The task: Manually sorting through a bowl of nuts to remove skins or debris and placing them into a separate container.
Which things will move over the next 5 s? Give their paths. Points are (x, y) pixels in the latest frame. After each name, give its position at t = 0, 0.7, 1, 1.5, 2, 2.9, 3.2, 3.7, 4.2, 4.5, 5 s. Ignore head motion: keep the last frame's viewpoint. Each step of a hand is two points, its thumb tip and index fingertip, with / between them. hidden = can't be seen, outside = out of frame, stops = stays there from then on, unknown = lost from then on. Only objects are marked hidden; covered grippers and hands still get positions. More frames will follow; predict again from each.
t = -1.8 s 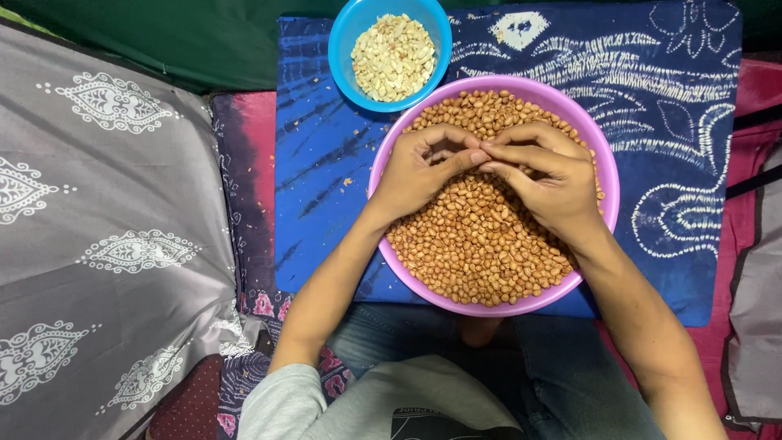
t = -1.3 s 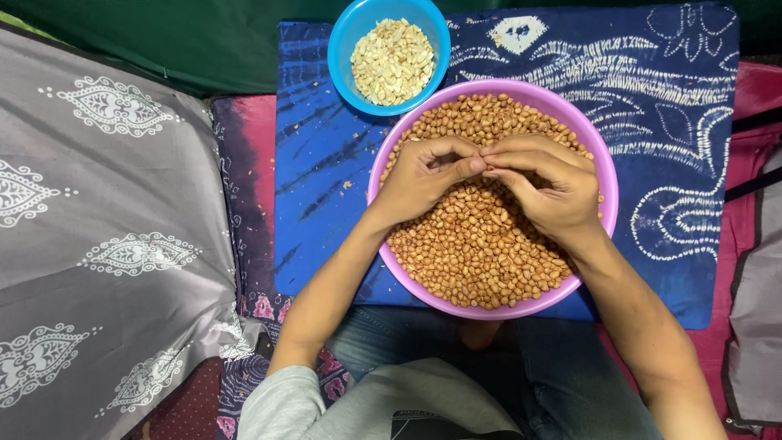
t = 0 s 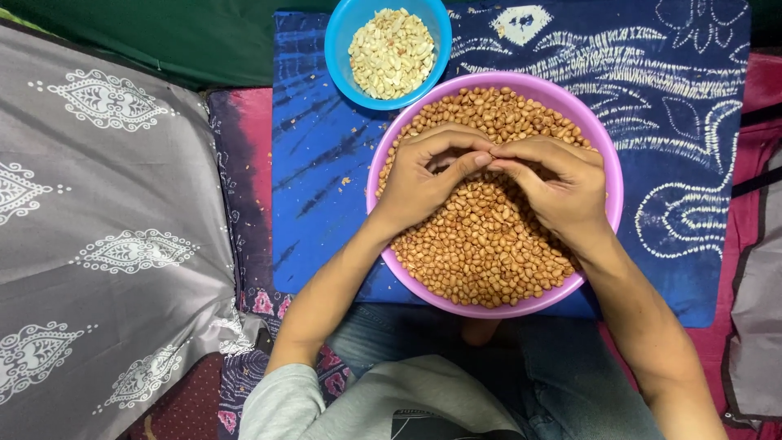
left hand: (485, 156)/(491, 146) (480, 151)/(490, 144) (470, 143)/(480, 133) (477, 152)/(484, 142) (480, 157)/(489, 154) (483, 159)/(485, 149) (480, 150)/(486, 145) (479, 154)/(486, 147) (479, 156)/(486, 145) (485, 164)/(490, 152) (470, 152)/(478, 140)
right hand: (495, 159)/(499, 156) (494, 157)/(505, 149) (511, 149)/(505, 144) (491, 161)/(494, 142) (498, 154)/(500, 155) (494, 159)/(494, 153) (491, 161)/(496, 152) (499, 160)/(499, 153) (511, 156)/(511, 146) (505, 164)/(503, 159) (510, 167)/(502, 159)

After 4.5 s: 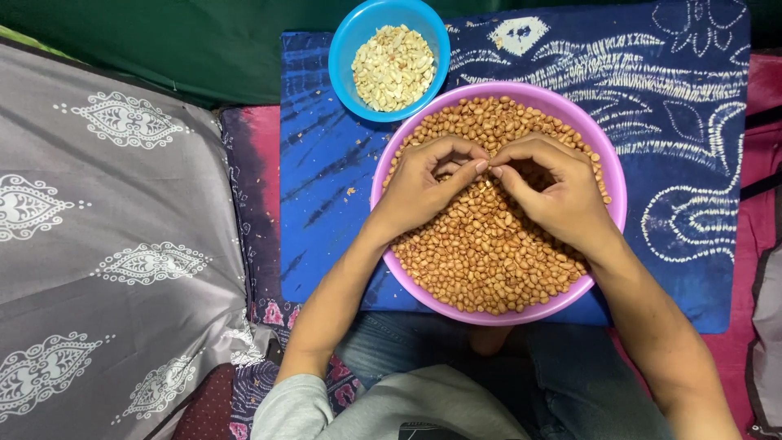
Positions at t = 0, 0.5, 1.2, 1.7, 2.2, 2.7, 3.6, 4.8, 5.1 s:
peanut: (487, 164) (474, 154) (482, 168) (482, 166) (469, 166) (470, 154) (406, 136) hidden hidden
left hand: (479, 170)/(484, 158) (464, 158)/(471, 147) (476, 171)/(484, 145) (462, 150)/(461, 119) (467, 156)/(468, 125) (466, 157)/(464, 122) (409, 139)/(398, 94) (395, 160)/(398, 133) (393, 189)/(389, 146)
right hand: (499, 169)/(497, 164) (503, 171)/(495, 164) (496, 174)/(488, 166) (490, 166)/(491, 164) (479, 167)/(480, 163) (476, 159)/(477, 154) (412, 137)/(409, 132) (450, 172)/(437, 155) (487, 209)/(463, 191)

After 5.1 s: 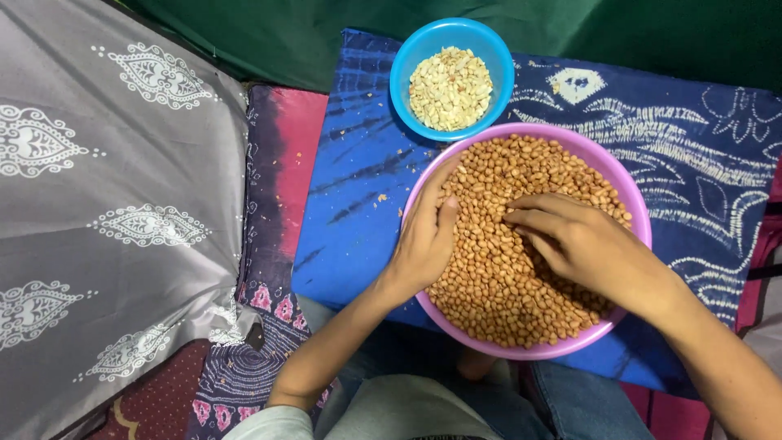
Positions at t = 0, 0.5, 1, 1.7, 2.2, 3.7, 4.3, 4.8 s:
left hand: (452, 203)/(456, 161) (454, 198)/(456, 143) (477, 201)/(493, 158) (492, 218)/(503, 204) (501, 218)/(514, 201) (480, 160)/(489, 139) (473, 156)/(493, 110) (475, 168)/(499, 153)
right hand: (534, 240)/(512, 219) (541, 251)/(515, 226) (557, 241)/(532, 218) (538, 218)/(523, 209) (560, 227)/(553, 188) (564, 178)/(542, 154) (560, 204)/(540, 187) (551, 223)/(530, 213)

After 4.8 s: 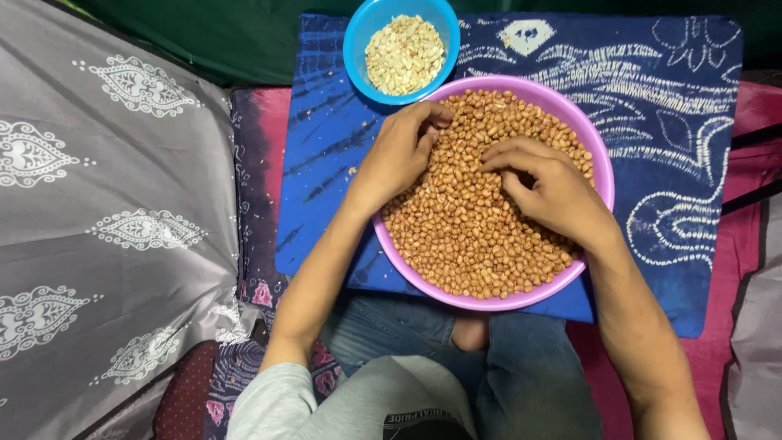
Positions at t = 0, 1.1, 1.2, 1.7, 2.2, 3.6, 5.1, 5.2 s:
left hand: (432, 135)/(451, 117) (471, 151)/(480, 130) (473, 152)/(480, 137) (472, 159)/(482, 134) (474, 155)/(482, 139) (478, 157)/(481, 144) (480, 158)/(484, 151) (480, 161)/(482, 152)
right hand: (507, 177)/(486, 170) (493, 159)/(482, 141) (493, 158)/(480, 146) (493, 163)/(484, 143) (502, 153)/(490, 119) (485, 166)/(492, 139) (496, 152)/(487, 152) (494, 155)/(487, 155)

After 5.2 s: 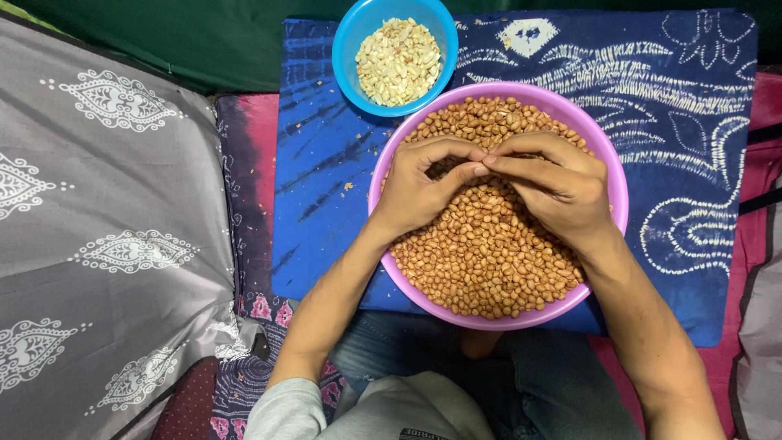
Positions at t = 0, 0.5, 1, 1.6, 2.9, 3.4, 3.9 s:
left hand: (485, 171)/(487, 161) (481, 172)/(482, 159) (481, 169)/(483, 159) (482, 169)/(482, 159) (474, 156)/(487, 148) (479, 165)/(482, 147) (478, 163)/(478, 150)
right hand: (500, 164)/(492, 165) (500, 167)/(490, 168) (494, 162)/(492, 162) (497, 165)/(495, 164) (500, 160)/(498, 160) (520, 154)/(502, 153) (494, 158)/(491, 152)

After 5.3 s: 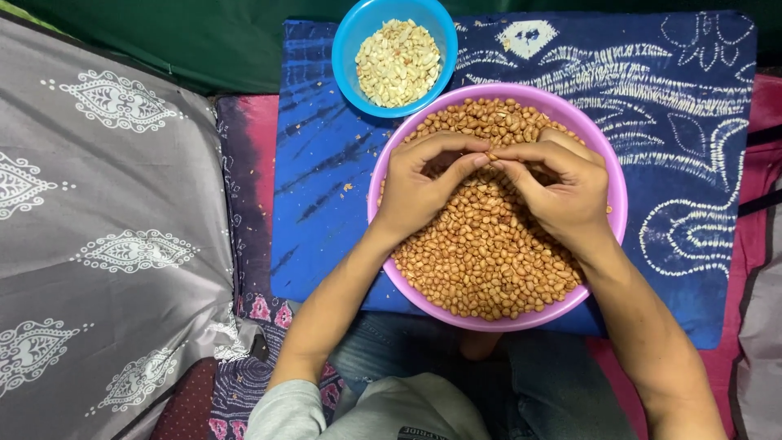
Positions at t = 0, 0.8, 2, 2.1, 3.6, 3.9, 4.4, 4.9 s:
peanut: (491, 156) (487, 164) (485, 168) (485, 168) (489, 164) (488, 168) (487, 173) (485, 165)
left hand: (483, 160)/(484, 145) (474, 161)/(482, 157) (468, 181)/(483, 170) (462, 180)/(481, 165) (476, 170)/(486, 160) (477, 170)/(481, 161) (478, 180)/(481, 170) (478, 171)/(481, 156)
right hand: (496, 160)/(496, 152) (499, 159)/(492, 157) (493, 174)/(490, 172) (494, 175)/(491, 172) (498, 171)/(495, 163) (497, 173)/(494, 167) (491, 179)/(488, 178) (493, 172)/(485, 171)

